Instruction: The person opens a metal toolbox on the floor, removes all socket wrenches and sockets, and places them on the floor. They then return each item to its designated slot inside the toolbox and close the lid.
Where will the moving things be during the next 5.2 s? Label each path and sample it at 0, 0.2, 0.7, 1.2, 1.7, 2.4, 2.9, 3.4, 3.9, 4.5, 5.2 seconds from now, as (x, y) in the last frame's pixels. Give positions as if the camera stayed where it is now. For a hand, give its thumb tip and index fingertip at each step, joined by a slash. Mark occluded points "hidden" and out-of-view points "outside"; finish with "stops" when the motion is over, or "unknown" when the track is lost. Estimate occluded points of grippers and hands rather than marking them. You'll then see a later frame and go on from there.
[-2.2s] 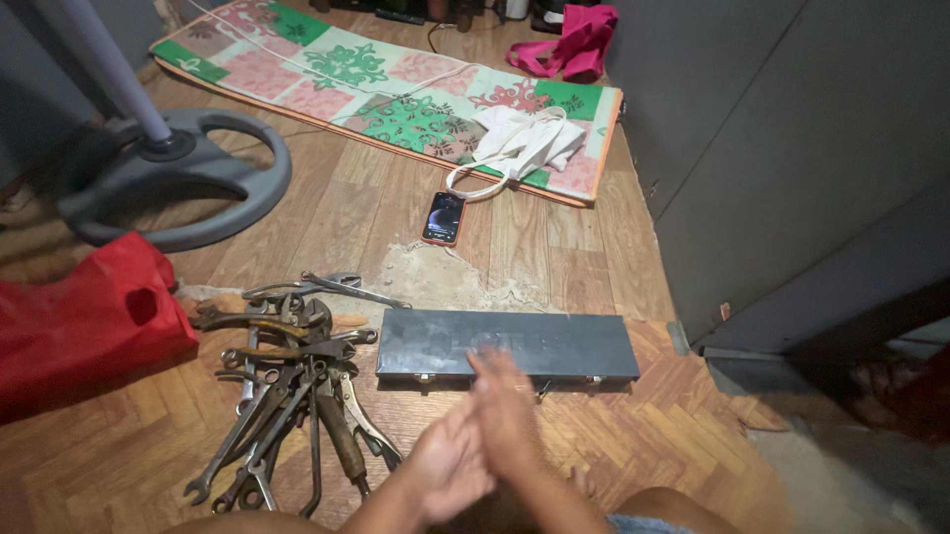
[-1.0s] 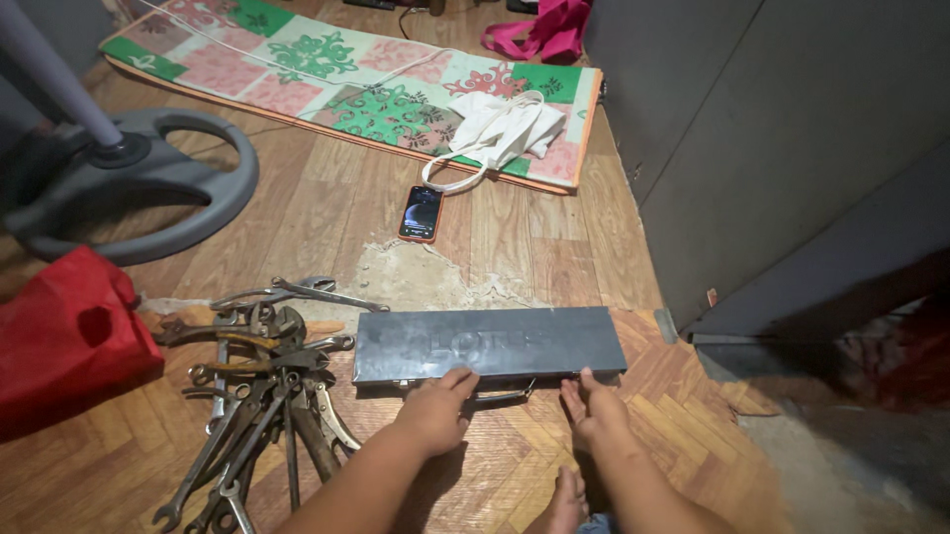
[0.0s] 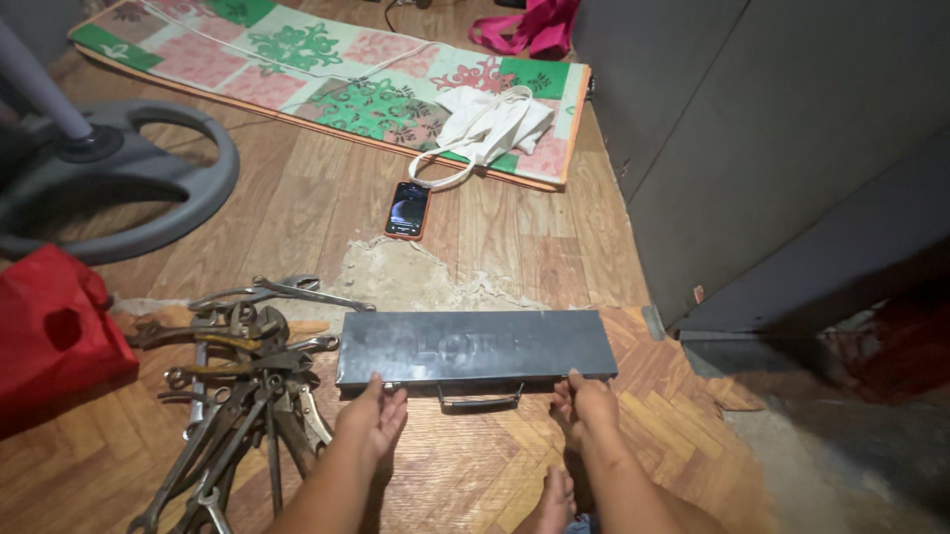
left hand: (379, 376)/(388, 389) (378, 376)/(387, 387) (375, 373)/(387, 385) (387, 377)/(390, 382) (443, 418)/(453, 386) (453, 421)/(456, 402) (401, 393)/(392, 403) (389, 392)/(386, 393) (386, 389)/(392, 389) (390, 395)/(392, 396) (384, 349)/(386, 347)
right hand: (574, 372)/(568, 381) (573, 372)/(568, 381) (572, 371)/(566, 382) (532, 383)/(527, 398) (510, 393)/(513, 393) (514, 401)/(519, 397) (578, 374)/(571, 383) (576, 392)/(570, 392) (572, 392)/(565, 390) (570, 391)/(564, 390) (584, 349)/(574, 353)

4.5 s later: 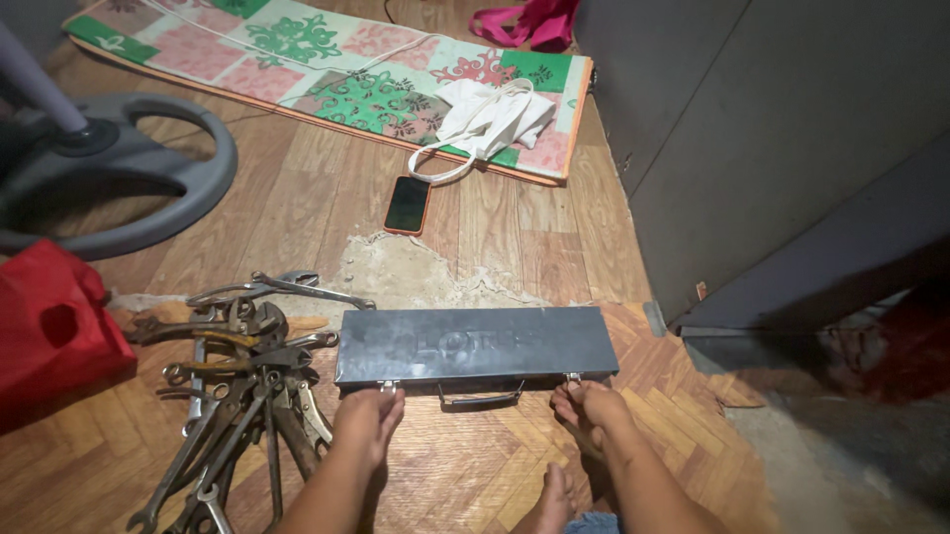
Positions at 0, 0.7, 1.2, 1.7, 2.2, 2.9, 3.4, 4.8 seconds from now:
dark metal toolbox: (477, 349) (478, 343) (478, 330) (485, 331) (478, 334) stops
long chrome breaker bar: hidden hidden (482, 324) (482, 324) (482, 324) (482, 324) (473, 331) (671, 370)
left hand: (389, 390)/(391, 391) (382, 345)/(384, 343) (391, 276)/(386, 276) (394, 260)/(384, 254) (407, 315)/(379, 267) (391, 317)/(385, 271) (372, 343)/(362, 291) (402, 360)/(409, 331)
right hand: (569, 385)/(563, 384) (583, 344)/(573, 347) (577, 289)/(570, 294) (515, 385)/(517, 370) (520, 391)/(518, 377) (523, 352)/(526, 342) (527, 315)/(520, 319) (721, 425)/(694, 428)

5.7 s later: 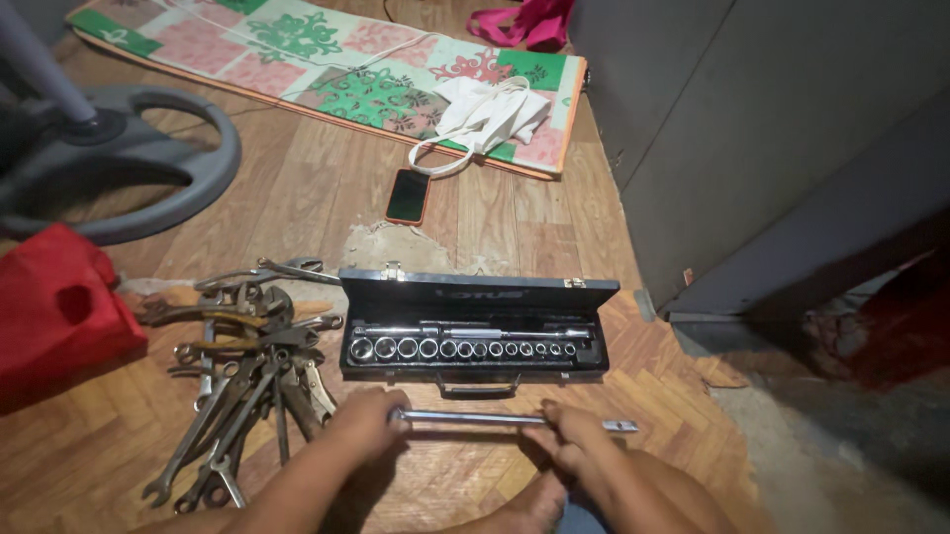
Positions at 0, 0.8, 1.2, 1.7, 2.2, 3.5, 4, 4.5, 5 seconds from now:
short chrome extension bar: (401, 332) (401, 332) (413, 325) (408, 358) (428, 429) (429, 415) stops
chrome ratchet wrench: (515, 334) (515, 334) (515, 334) (515, 334) (509, 329) (497, 443) (508, 440) (495, 438) (495, 438)
left hand: (405, 428)/(406, 411) (388, 353)/(390, 323) (399, 335)/(397, 327) (414, 381)/(415, 355) (423, 440)/(421, 424) (372, 413)/(369, 399) (320, 426)/(319, 432) (435, 355)/(449, 326) (434, 349)/(448, 336)
right hand: (583, 422)/(580, 418) (535, 380)/(540, 366) (536, 377)/(538, 365) (547, 361)/(545, 345) (528, 339)/(512, 329) (499, 453)/(493, 440) (507, 442)/(506, 434) (499, 371)/(475, 338) (484, 368)/(465, 338)

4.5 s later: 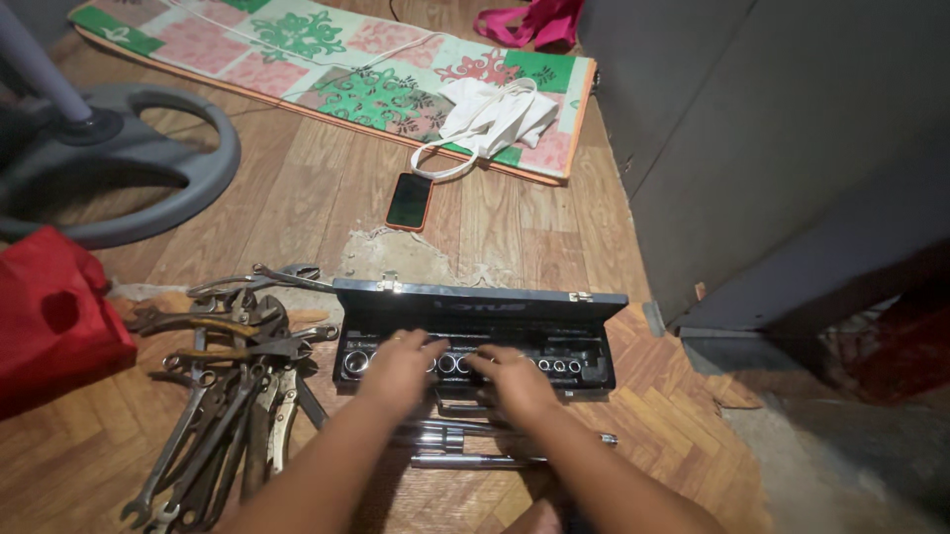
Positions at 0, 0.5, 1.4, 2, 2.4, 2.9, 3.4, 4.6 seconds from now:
large chrome socket: (356, 362) (356, 362) (356, 362) (356, 362) (356, 362) (356, 362) (354, 359) (398, 447)
large chrome socket: (400, 366) (400, 366) (400, 366) (400, 366) (400, 366) (400, 366) (401, 362) (466, 439)
large chrome socket: hidden hidden hidden (423, 363) (389, 455) (394, 463) stops
medium chrome socket: (445, 363) hidden hidden (442, 367) (447, 409) (455, 473) (456, 487) (456, 487)
left hand: (428, 375)/(442, 345) (427, 368)/(442, 354) (419, 379)/(434, 365) (420, 379)/(428, 359) (398, 467)/(391, 450) (388, 395)/(386, 369) (365, 363)/(382, 341) (407, 456)/(412, 413)
right hand: (495, 392)/(469, 357) (480, 388)/(460, 357) (453, 411)/(455, 378) (444, 384)/(445, 361) (448, 381)/(438, 355) (464, 462)/(450, 437) (413, 395)/(402, 367) (461, 450)/(464, 430)

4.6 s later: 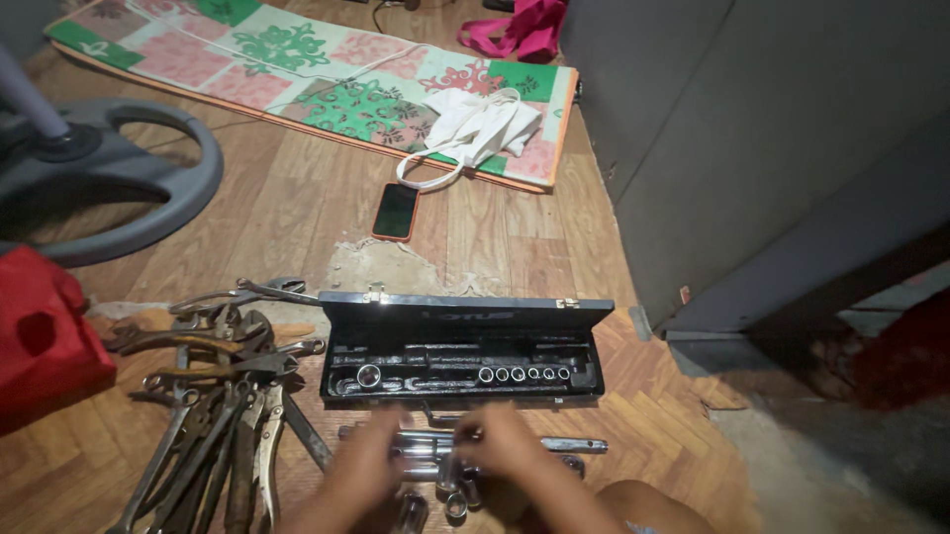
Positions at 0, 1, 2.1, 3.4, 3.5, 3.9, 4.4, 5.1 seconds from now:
black plastic insert tray: (462, 368) (462, 368) (462, 368) (462, 368) (462, 368) (462, 368) (467, 361) (482, 351)
large chrome socket: (395, 449) hidden hidden hidden hidden (376, 483) stops
large chrome socket: (368, 377) (398, 446) hidden hidden hidden hidden (374, 466) (374, 466)
small chrome socket: (502, 374) (502, 374) (481, 365) hidden hidden hidden hidden hidden
small chrome socket: (518, 374) (518, 374) (518, 374) (464, 399) hidden hidden hidden hidden
small chrome socket: (534, 374) (534, 374) (534, 374) (511, 397) hidden hidden hidden hidden
small chrome socket: (549, 374) (549, 374) (549, 374) (516, 403) hidden hidden hidden hidden
small chrome socket: (564, 374) hidden (547, 362) hidden hidden hidden hidden hidden
left hand: (404, 459)/(409, 416) (404, 479)/(405, 456) (477, 385)/(475, 369) (470, 418)/(465, 406) (455, 437)/(448, 427) (364, 343)/(370, 326) (350, 375)/(351, 354) (382, 391)/(388, 373)
right hand: (459, 451)/(461, 432) (556, 386)/(542, 356) (561, 372)/(547, 354) (516, 422)/(520, 407) (515, 437)/(517, 422) (529, 388)/(528, 370) (528, 384)/(521, 368) (545, 383)/(532, 364)

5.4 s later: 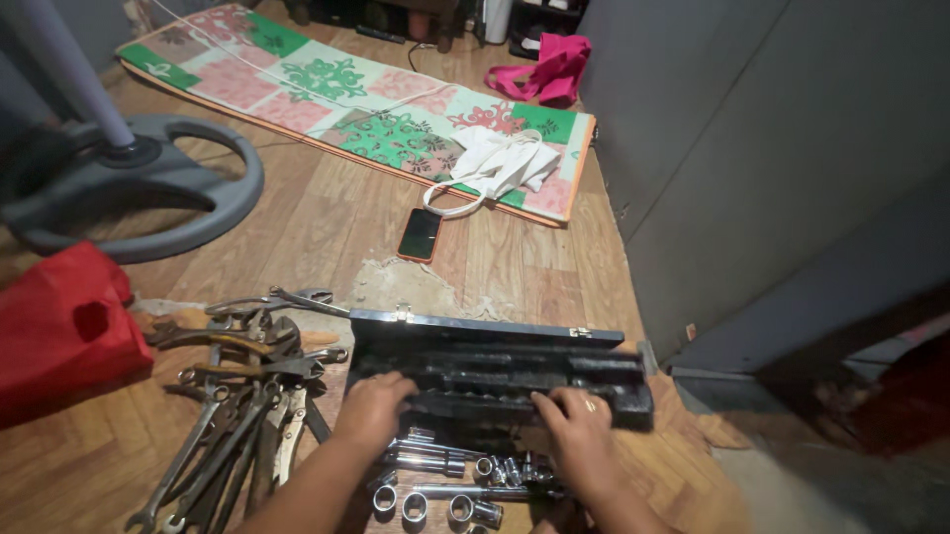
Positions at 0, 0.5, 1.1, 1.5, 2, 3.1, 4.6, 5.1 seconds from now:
black plastic insert tray: (499, 390) (481, 529) (460, 445) (498, 345) (500, 356) (475, 374) (473, 383) (477, 384)
left hand: (407, 405)/(416, 393) (395, 505)/(391, 505) (371, 515)/(360, 486) (352, 391)/(293, 317) (317, 371)/(300, 338) (354, 378)/(347, 360) (357, 372)/(350, 352) (386, 408)/(387, 365)
right hand: (553, 427)/(539, 401) (573, 496)/(568, 481) (613, 500)/(626, 455) (676, 385)/(678, 358) (654, 382)/(664, 362) (572, 406)/(588, 386) (573, 411)/(584, 392) (565, 418)/(567, 398)

